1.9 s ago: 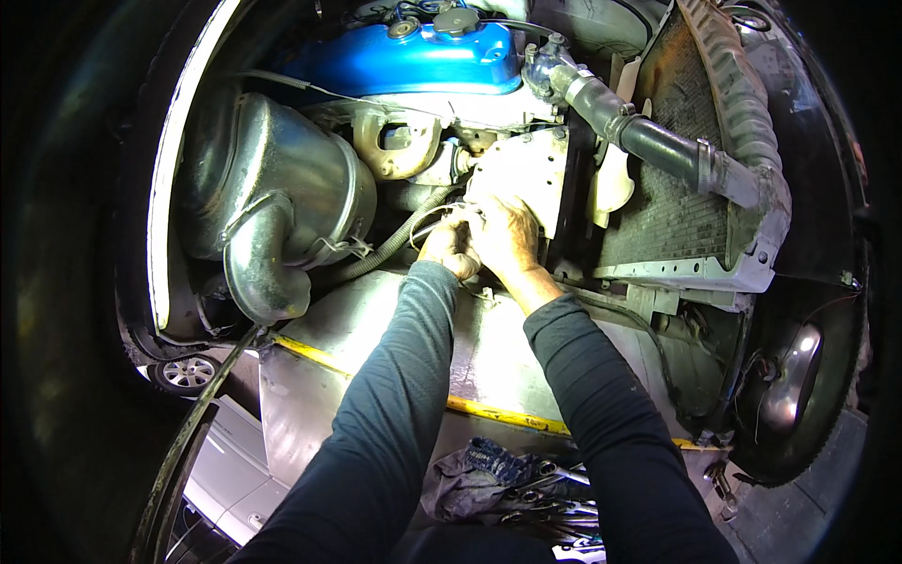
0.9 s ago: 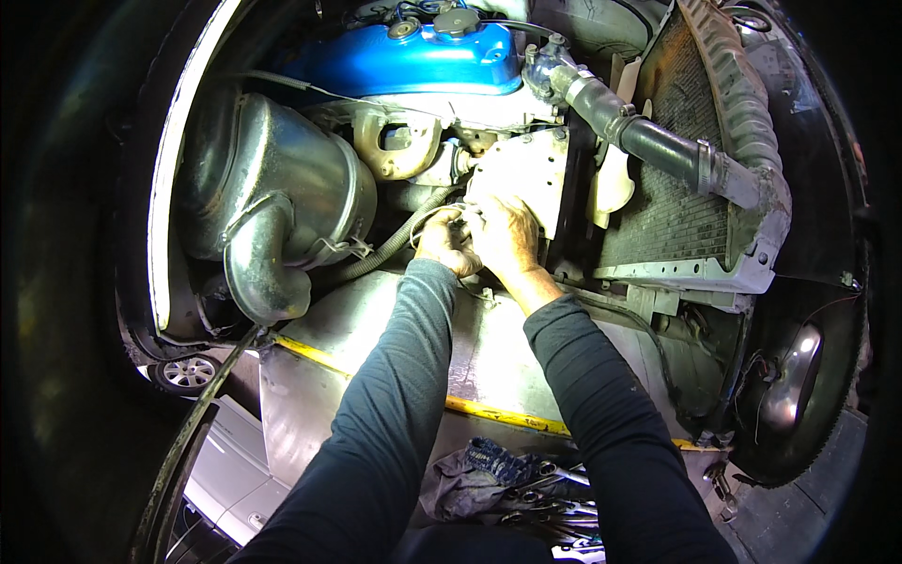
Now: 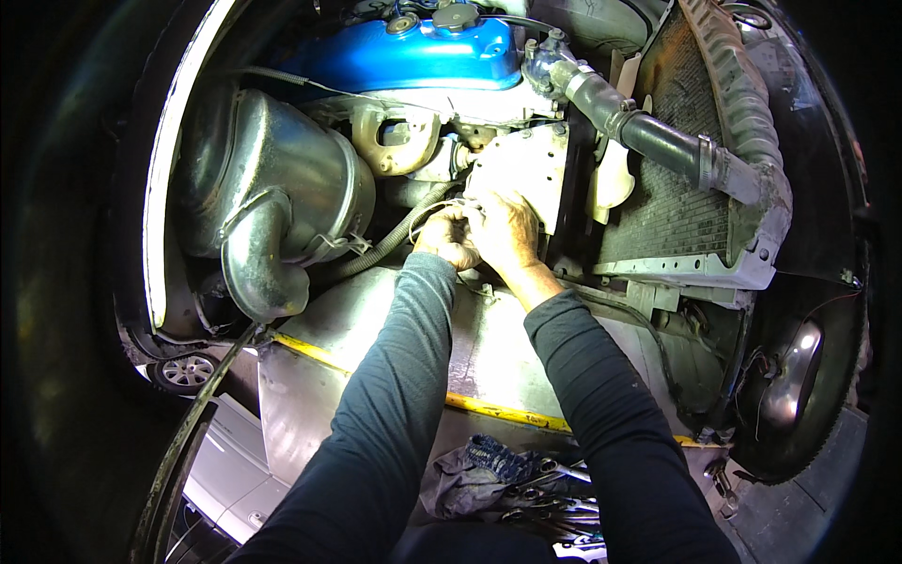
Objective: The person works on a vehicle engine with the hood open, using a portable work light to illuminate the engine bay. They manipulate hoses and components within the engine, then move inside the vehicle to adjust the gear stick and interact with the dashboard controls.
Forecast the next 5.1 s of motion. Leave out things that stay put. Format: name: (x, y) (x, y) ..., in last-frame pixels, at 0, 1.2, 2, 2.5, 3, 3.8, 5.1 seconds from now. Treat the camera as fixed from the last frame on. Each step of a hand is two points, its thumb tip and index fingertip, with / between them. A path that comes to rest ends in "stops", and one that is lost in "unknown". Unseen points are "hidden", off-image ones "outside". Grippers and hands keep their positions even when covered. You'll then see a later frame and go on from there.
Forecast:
silver combination wrench: hidden hidden hidden hidden (685, 490) (562, 246) (486, 194)
silver combination wrench: hidden hidden hidden hidden hidden (455, 268) (454, 249)
left hand: (461, 205)/(469, 202) (463, 213)/(465, 202) (522, 486)/(523, 474) (516, 506)/(518, 496) (601, 492)/(606, 479) (459, 248)/(470, 251) (470, 221)/(473, 221)
right hand: (476, 209)/(472, 195) (475, 209)/(471, 194) (612, 489)/(617, 477) (607, 501)/(619, 485) (682, 518)/(677, 492) (564, 257)/(557, 251) (504, 205)/(498, 191)

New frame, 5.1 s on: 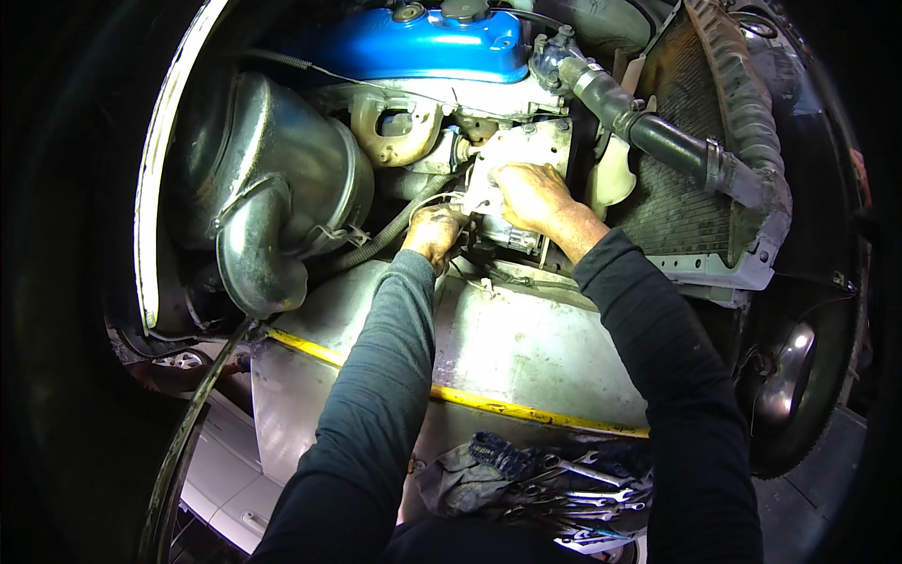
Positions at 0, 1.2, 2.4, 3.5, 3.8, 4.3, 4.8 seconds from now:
silver combination wrench: (486, 188) (467, 170) (496, 195) (483, 181) (494, 194) (481, 220) (482, 181)
left hand: (469, 214)/(473, 215) (460, 201)/(469, 211) (459, 194)/(469, 205) (468, 202)/(473, 209) stops
right hand: (505, 199)/(498, 185) (475, 167)/(472, 154) (502, 198)/(512, 196) (494, 182)/(499, 168) (506, 190)/(513, 184) (478, 230)/(482, 242) (493, 175)/(497, 160)

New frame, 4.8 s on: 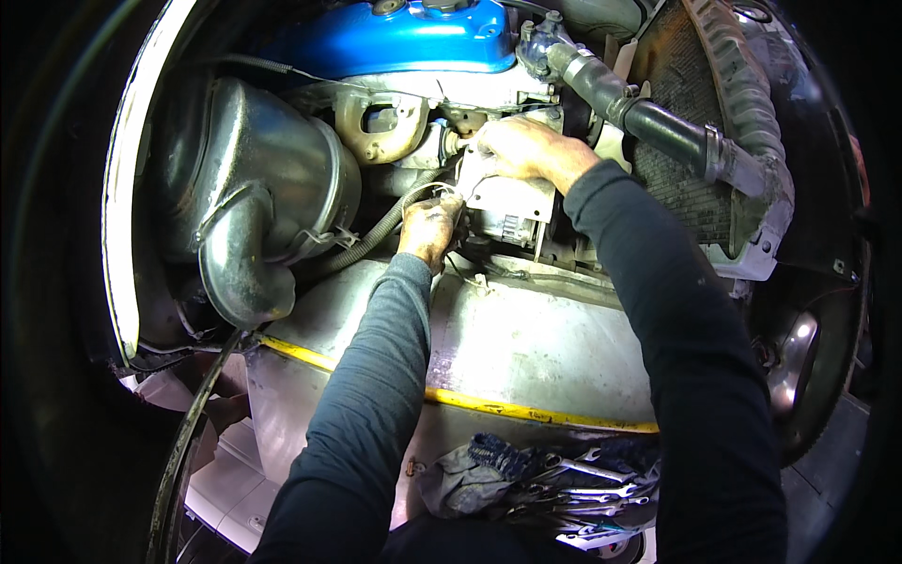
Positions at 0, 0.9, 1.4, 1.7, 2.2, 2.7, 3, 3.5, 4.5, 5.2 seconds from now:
silver combination wrench: (472, 175) (473, 175) (463, 220) (484, 210) (467, 173) (470, 173) (478, 178) (480, 216) (597, 460) hidden
silver combination wrench: (454, 233) (451, 232) (447, 228) (450, 229) (451, 231) (453, 230) (454, 231) (450, 230) (451, 264) (348, 361)
left hand: (459, 194)/(465, 202) (454, 193)/(462, 205) (452, 192)/(459, 200) (454, 195)/(462, 206) (457, 197)/(465, 205) (462, 198)/(465, 206) (461, 199)/(466, 209) (454, 196)/(463, 208) (447, 293)/(457, 279) (373, 371)/(322, 327)
right hand: (484, 168)/(487, 152) (483, 170)/(489, 156) (462, 233)/(458, 243) (489, 213)/(492, 219) (475, 164)/(483, 150) (482, 171)/(487, 153) (489, 172)/(492, 155) (495, 219)/(504, 223) (620, 476)/(616, 456) (574, 504)/(594, 475)

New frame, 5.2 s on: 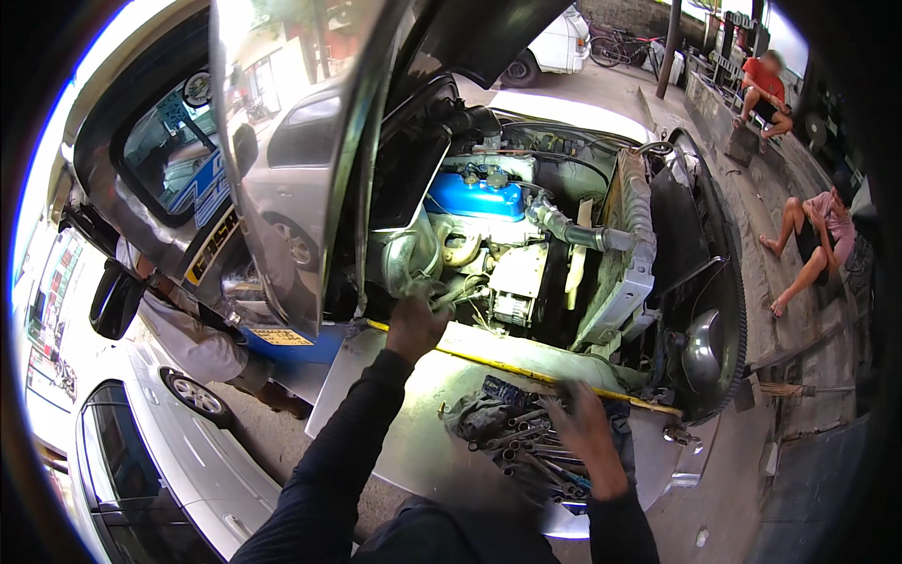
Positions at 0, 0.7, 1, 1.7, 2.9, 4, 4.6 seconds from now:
black portable LED work light with battery: (411, 183) (418, 186) (430, 188) (608, 241) (375, 489) (320, 468) (323, 442)
silver combination wrench: (440, 303) (367, 500) (384, 488) hidden hidden hidden hidden
left hand: (450, 308)/(434, 286) (383, 496)/(374, 484) (397, 489)/(391, 473) (412, 473)/(412, 436) (315, 524)/(287, 485) (255, 447)/(236, 409) (272, 459)/(263, 426)
right hand: (548, 402)/(557, 382) (406, 174)/(403, 177) (414, 152)/(406, 155) (659, 213)/(642, 211) (446, 527)/(507, 435) outside/(488, 527) (527, 453)/(544, 443)

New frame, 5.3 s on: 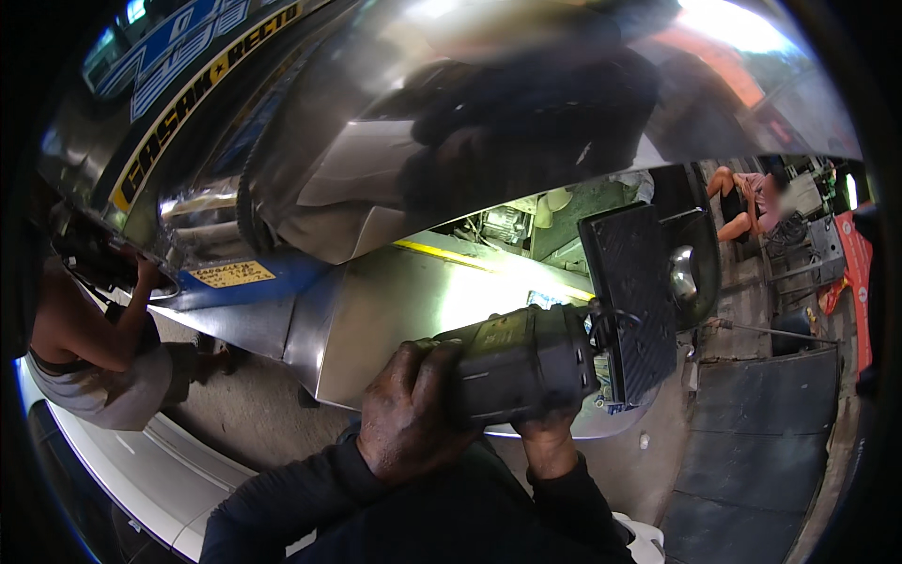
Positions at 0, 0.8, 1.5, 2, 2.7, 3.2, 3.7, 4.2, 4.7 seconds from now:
black portable LED work light with battery: (578, 345) (582, 286) (549, 261) (521, 262) (531, 264) (526, 221) (554, 202) (563, 172) (583, 260)
left hand: (476, 421)/(455, 340) (463, 198)/(467, 201) (461, 182)/(455, 196) (452, 183)/(443, 193) (449, 193)/(438, 197) (449, 349)/(449, 295) (499, 300)/(486, 268) (445, 272)/(450, 247) (546, 413)/(486, 315)
right hand: (588, 363)/(535, 321) (595, 351)/(563, 331) (570, 303)/(527, 277) (546, 295)/(504, 289) (546, 303)/(519, 287) (595, 264)/(558, 250) (607, 287)/(601, 240) (586, 325)/(614, 244) (578, 430)/(609, 318)

